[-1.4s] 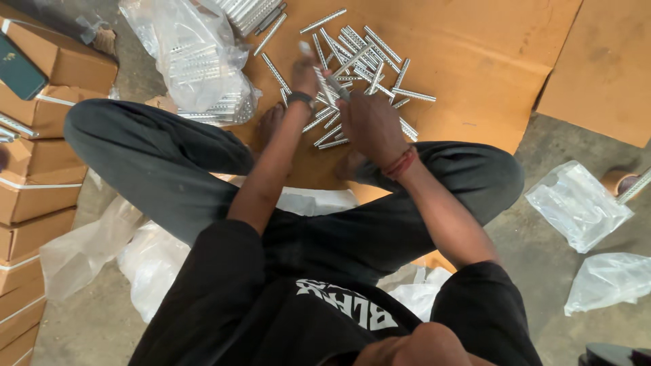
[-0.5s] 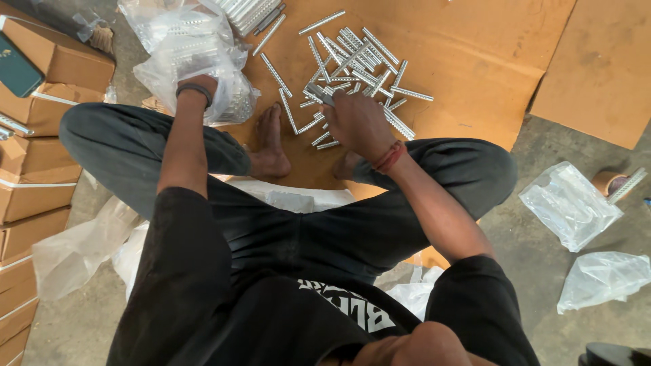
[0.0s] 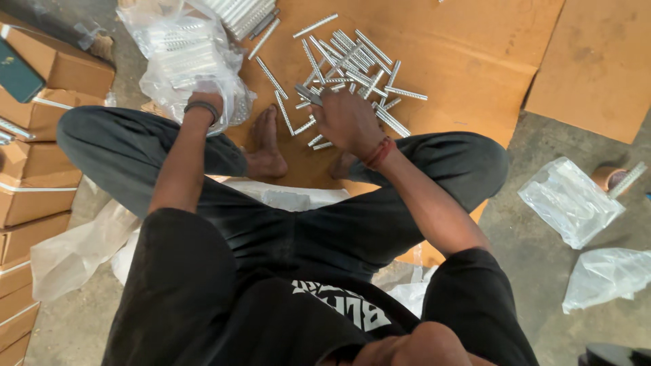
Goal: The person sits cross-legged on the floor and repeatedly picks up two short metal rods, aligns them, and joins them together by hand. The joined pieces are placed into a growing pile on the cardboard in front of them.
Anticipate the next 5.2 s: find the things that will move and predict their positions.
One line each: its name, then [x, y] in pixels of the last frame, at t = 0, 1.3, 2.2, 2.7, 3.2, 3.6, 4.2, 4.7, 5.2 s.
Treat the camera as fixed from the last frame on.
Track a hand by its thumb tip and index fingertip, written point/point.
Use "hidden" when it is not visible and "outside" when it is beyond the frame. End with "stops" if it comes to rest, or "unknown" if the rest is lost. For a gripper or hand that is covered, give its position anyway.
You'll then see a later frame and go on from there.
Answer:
dark-handled metal plug tool: [312, 98] [323, 72] [362, 64] [342, 80] [335, 89] [311, 105] [317, 84] [329, 103] [352, 70]
clear plastic bag of tubes: [189, 71] [181, 65] [181, 65] [181, 65] [191, 85] [181, 65] stops
short patterned silver tube: hidden hidden hidden hidden hidden [182, 78] [255, 75] [250, 81] hidden
left hand: [216, 97]/[215, 97] [270, 73]/[267, 75] [326, 92]/[322, 79] [189, 69]/[184, 63] [216, 87]/[196, 80] [139, 51]/[163, 55] [273, 75]/[271, 66] [272, 85]/[270, 83] [190, 48]/[193, 41]
right hand: [311, 109]/[328, 112] [317, 85]/[336, 89] [362, 76]/[377, 75] [340, 94]/[357, 93] [335, 100]/[350, 97] [304, 118]/[322, 115] [311, 94]/[324, 98] [336, 112]/[342, 107] [345, 77]/[359, 80]

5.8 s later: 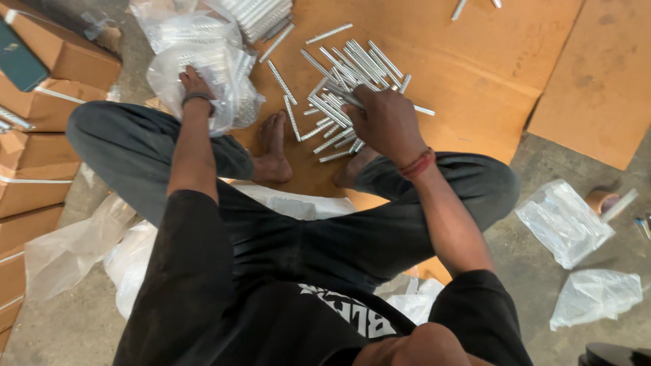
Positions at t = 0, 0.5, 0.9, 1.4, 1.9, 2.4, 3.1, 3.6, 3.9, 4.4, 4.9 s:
dark-handled metal plug tool: [350, 99] [348, 106] [325, 121] [331, 123] [356, 93] [343, 97] [326, 119] [336, 122] [336, 114] [357, 108] [372, 72]
short patterned silver tube: hidden [178, 45] [253, 66] [289, 55] hidden hidden hidden hidden hidden hidden hidden
short patterned silver tube: hidden hidden hidden hidden hidden hidden [274, 69] [275, 53] [290, 65] [333, 66] hidden
left hand: [211, 88]/[204, 66] [183, 70]/[177, 61] [262, 69]/[262, 61] [301, 60]/[298, 61] [229, 67]/[227, 53] [224, 84]/[220, 88] [285, 75]/[290, 68] [308, 73]/[312, 66] [284, 68]/[298, 57] [322, 56]/[331, 62] [309, 72]/[305, 63]
right hand: [346, 107]/[359, 106] [343, 113]/[352, 108] [318, 132]/[331, 133] [329, 123]/[342, 133] [351, 101]/[367, 110] [338, 107]/[353, 111] [315, 127]/[329, 126] [328, 117]/[328, 134] [324, 116]/[331, 132] [352, 116]/[360, 119] [372, 78]/[371, 97]

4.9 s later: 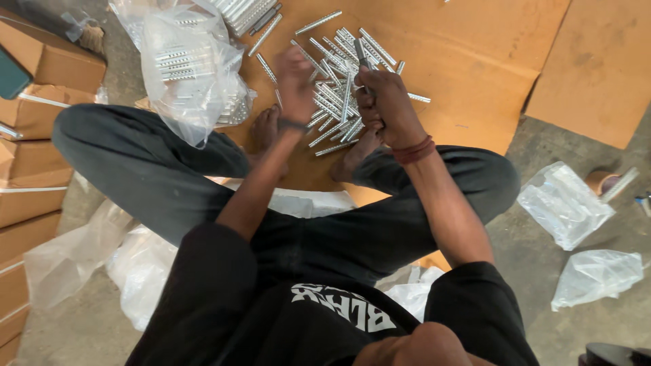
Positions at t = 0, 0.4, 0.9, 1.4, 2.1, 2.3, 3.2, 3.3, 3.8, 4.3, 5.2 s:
dark-handled metal plug tool: [363, 64] [342, 71] [320, 89] [322, 98] [319, 123] [337, 108] [347, 85] [348, 86] [341, 94] [331, 103] [318, 112]
clear plastic bag of tubes: [186, 74] [192, 72] [177, 72] [177, 72] [177, 72] [177, 72] [191, 63] [183, 73] [199, 83] stops
short patterned silver tube: hidden hidden [172, 70] [250, 89] [268, 101] [257, 92] hidden hidden hidden hidden hidden
short patterned silver tube: hidden hidden hidden hidden hidden hidden hidden hidden hidden [178, 58] [247, 68]
left hand: [298, 65]/[294, 55] [214, 72]/[211, 70] [191, 82]/[185, 67] [259, 91]/[263, 82] [282, 117]/[276, 103] [276, 100]/[266, 96] [175, 50]/[169, 44] [171, 59]/[171, 55] [217, 88]/[203, 65] [191, 57]/[192, 52] [217, 51]/[217, 33]
right hand: [363, 70]/[363, 90] [341, 75]/[341, 93] [314, 99]/[325, 111] [315, 111]/[330, 119] [313, 136]/[326, 139] [338, 120]/[349, 113] [343, 96]/[360, 96] [344, 98]/[362, 96] [339, 104]/[355, 101] [325, 114]/[341, 111] [314, 123]/[325, 126]

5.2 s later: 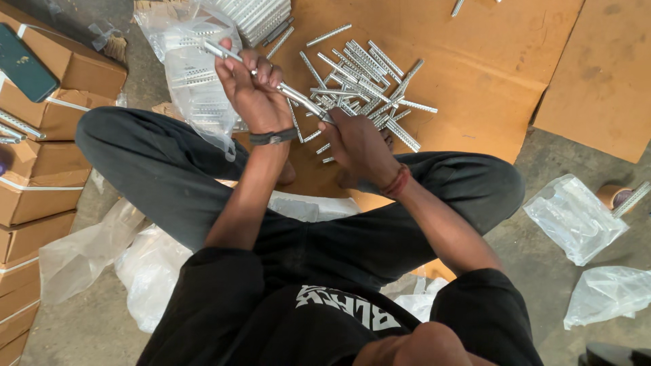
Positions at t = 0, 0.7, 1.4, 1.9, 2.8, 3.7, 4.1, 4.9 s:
dark-handled metal plug tool: [325, 117] [359, 102] [345, 88] [330, 101] [328, 114] [334, 114] [338, 122] [378, 67]
short patterned silver tube: hidden hidden hidden [209, 97] [278, 111] [259, 97] [285, 108] hidden
left hand: [232, 58]/[232, 42] [288, 30]/[296, 31] [220, 82]/[211, 63] [206, 69]/[203, 74] [285, 110]/[301, 88] [281, 112]/[306, 100] [292, 117]/[290, 107] [209, 83]/[204, 75]
right hand: [321, 127]/[331, 131] [352, 108]/[363, 110] [342, 98]/[360, 108] [328, 111]/[347, 118] [324, 123]/[330, 119] [334, 125]/[336, 113] [345, 128]/[344, 119] [372, 72]/[383, 81]

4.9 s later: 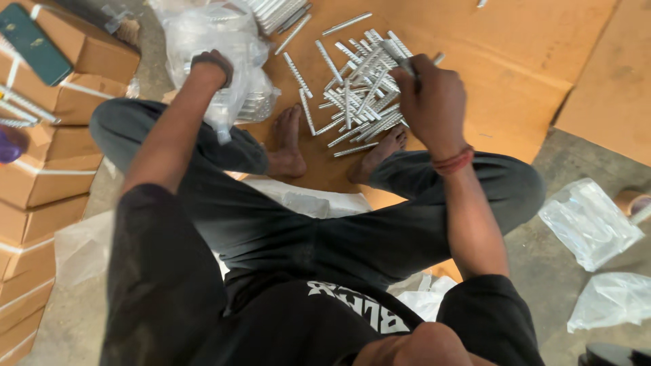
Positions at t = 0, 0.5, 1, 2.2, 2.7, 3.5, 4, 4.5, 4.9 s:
dark-handled metal plug tool: [403, 63] [388, 72] [313, 149] [393, 105] [377, 111] [375, 115] [321, 142] [332, 133] [353, 113]
clear plastic bag of tubes: [214, 66] [214, 73] [208, 70] [208, 70] [217, 65] [208, 81] [205, 88] stops
short patterned silver tube: hidden hidden [237, 88] [348, 73] hidden hidden hidden hidden hidden
short patterned silver tube: hidden hidden hidden hidden hidden hidden [239, 87] [285, 87] [324, 64]
left hand: [223, 70]/[218, 62] [226, 70]/[217, 65] [211, 69]/[226, 70] [335, 40]/[328, 38] [223, 64]/[220, 68] [235, 67]/[229, 58] [204, 60]/[220, 67] [259, 65]/[278, 67] [314, 47]/[317, 48]
right hand: [397, 69]/[407, 78] [379, 80]/[392, 86] [315, 160]/[329, 162] [389, 113]/[404, 124] [377, 120]/[393, 130] [374, 124]/[390, 127] [322, 152]/[335, 157] [322, 141]/[329, 144] [352, 125]/[352, 139]

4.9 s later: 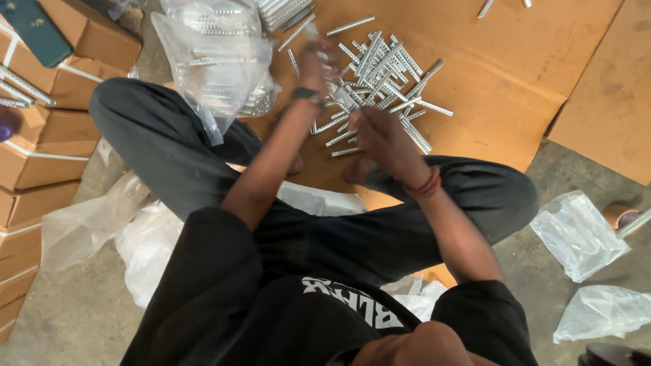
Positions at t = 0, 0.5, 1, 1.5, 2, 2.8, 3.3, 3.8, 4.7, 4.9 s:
dark-handled metal plug tool: [355, 109] [372, 95] [372, 89] [330, 127] [327, 130] [379, 89] [363, 91] [348, 98] stops
clear plastic bag of tubes: [214, 73] [220, 72] [214, 73] [216, 73] [216, 73] [216, 73] [218, 65] [223, 75] [206, 95] [207, 99]
short patterned silver tube: hidden hidden hidden [214, 72] [276, 85] hidden hidden hidden hidden hidden
left hand: [318, 45]/[322, 47] [206, 56]/[202, 65] [240, 53]/[222, 38] [169, 26]/[148, 17] [236, 42]/[251, 41] [234, 56]/[239, 46] [231, 65]/[206, 39] [242, 65]/[225, 42] [237, 64]/[229, 47] [238, 66]/[231, 52]
right hand: [353, 121]/[353, 136] [371, 105]/[378, 125] [369, 95]/[378, 114] [330, 139]/[342, 150] [322, 140]/[333, 146] [377, 99]/[382, 116] [357, 101]/[366, 117] [344, 107]/[362, 121] [339, 113]/[352, 119] [341, 112]/[354, 118]

